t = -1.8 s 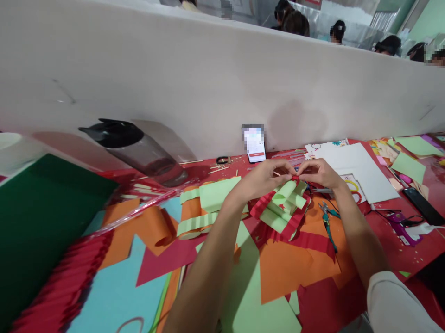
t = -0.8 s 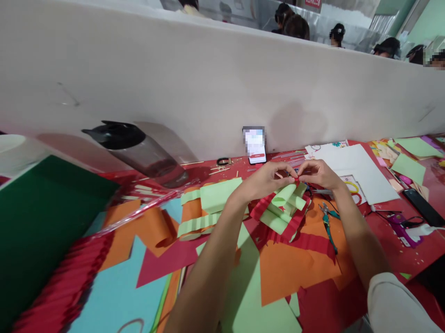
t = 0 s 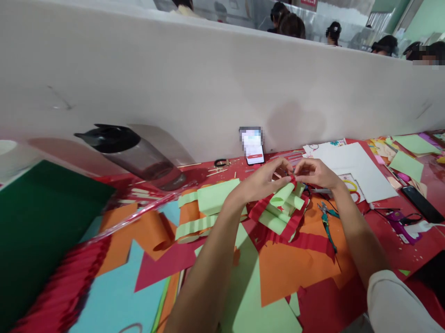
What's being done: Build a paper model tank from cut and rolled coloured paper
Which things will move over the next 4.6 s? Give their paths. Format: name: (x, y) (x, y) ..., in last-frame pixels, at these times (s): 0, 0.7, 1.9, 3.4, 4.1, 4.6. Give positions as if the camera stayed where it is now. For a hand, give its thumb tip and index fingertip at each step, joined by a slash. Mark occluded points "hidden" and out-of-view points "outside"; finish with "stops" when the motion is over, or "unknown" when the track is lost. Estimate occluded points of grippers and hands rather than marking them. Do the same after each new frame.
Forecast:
blue hot glue gun: hidden hidden (301, 173) (321, 154) (321, 170) (318, 172)
left hand: (294, 178)/(292, 174) (295, 179)/(293, 175) (297, 176)/(297, 182) (289, 183)/(292, 179) (290, 187)/(291, 181) (290, 188)/(292, 181)
right hand: (294, 180)/(295, 175) (296, 184)/(297, 178) (299, 184)/(308, 186) (316, 166)/(320, 164) (316, 180)/(317, 176) (312, 183)/(321, 180)

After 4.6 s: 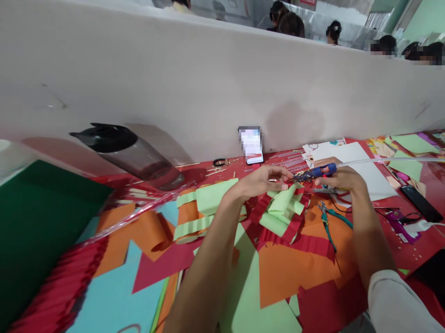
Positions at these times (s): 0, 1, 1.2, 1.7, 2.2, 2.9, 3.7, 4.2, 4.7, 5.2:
blue hot glue gun: (317, 172) (317, 173) (318, 172) (319, 172) (319, 171) (318, 172) (325, 170) (335, 147) (309, 156) (300, 166)
right hand: (311, 183)/(321, 180) (307, 182)/(323, 180) (308, 180)/(324, 178) (309, 180)/(326, 178) (309, 178)/(325, 177) (307, 178)/(325, 177) (319, 181)/(327, 178) (324, 162)/(332, 166) (307, 168)/(315, 170) (305, 174)/(307, 168)

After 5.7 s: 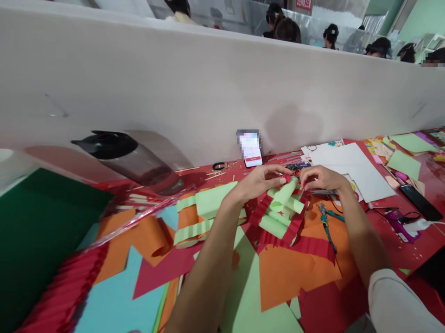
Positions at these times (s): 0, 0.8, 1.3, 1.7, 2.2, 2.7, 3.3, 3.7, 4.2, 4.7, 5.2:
left hand: (289, 180)/(292, 176) (290, 179)/(291, 173) (290, 179)/(292, 175) (290, 179)/(293, 175) (291, 179)/(293, 177) (291, 180)/(293, 180) (291, 179)/(295, 179) (291, 180)/(295, 180) (294, 177)/(292, 185) (292, 180)/(291, 180) (289, 173)/(287, 174)
right hand: (301, 189)/(302, 189) (297, 185)/(303, 175) (295, 184)/(302, 175) (295, 184)/(301, 176) (294, 184)/(305, 174) (294, 184)/(305, 174) (293, 184)/(305, 174) (293, 184)/(305, 174) (293, 185)/(301, 175) stops

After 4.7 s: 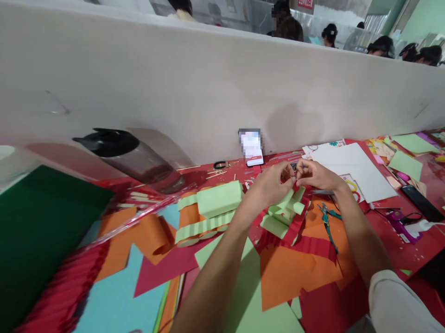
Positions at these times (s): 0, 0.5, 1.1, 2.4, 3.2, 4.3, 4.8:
left hand: (294, 180)/(293, 179) (291, 172)/(289, 173) (288, 168)/(282, 180) (284, 175)/(286, 183) (288, 178)/(291, 181) (290, 176)/(296, 180) (291, 176)/(296, 179)
right hand: (293, 185)/(302, 175) (293, 184)/(302, 175) (294, 186)/(290, 182) (294, 193)/(284, 183) (298, 182)/(292, 177) (294, 188)/(297, 184) (296, 181)/(296, 186)

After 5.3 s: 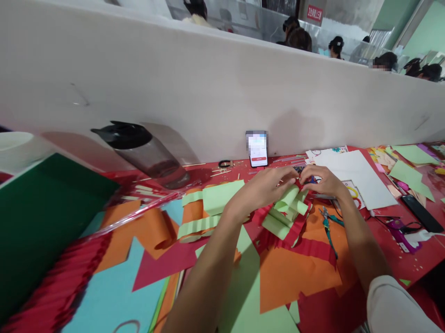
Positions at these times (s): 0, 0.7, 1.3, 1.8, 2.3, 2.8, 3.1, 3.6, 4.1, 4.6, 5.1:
left hand: (295, 181)/(299, 181) (275, 186)/(284, 183) (277, 187)/(286, 185) (278, 186)/(287, 183) (281, 185)/(289, 182) (284, 185)/(290, 184) (287, 184)/(293, 183) (290, 183)/(300, 179) (291, 182)/(295, 182) (294, 180)/(296, 180) (269, 198)/(274, 186)
right hand: (299, 188)/(301, 186) (300, 194)/(292, 183) (299, 191)/(293, 183) (301, 189)/(291, 183) (300, 189)/(293, 184) (301, 187)/(293, 185) (301, 186)/(294, 186) (301, 191)/(296, 180) (300, 189)/(295, 185) (300, 189)/(293, 184) (309, 202)/(292, 173)

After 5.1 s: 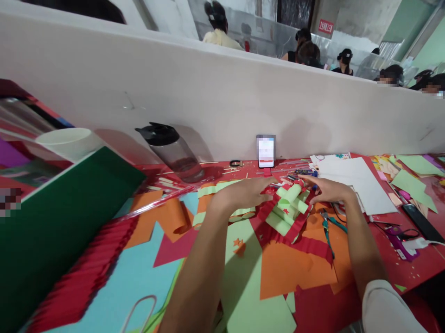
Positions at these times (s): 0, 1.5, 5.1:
green and red paper tank: (285, 211) (228, 146) (230, 166)
green and orange paper tank hull: (220, 203) (220, 203) (230, 206)
left hand: (273, 196)/(278, 186) (211, 137)/(210, 135) (215, 196)/(210, 189)
right hand: (310, 203)/(295, 175) (310, 161)/(306, 156) (253, 208)/(251, 181)

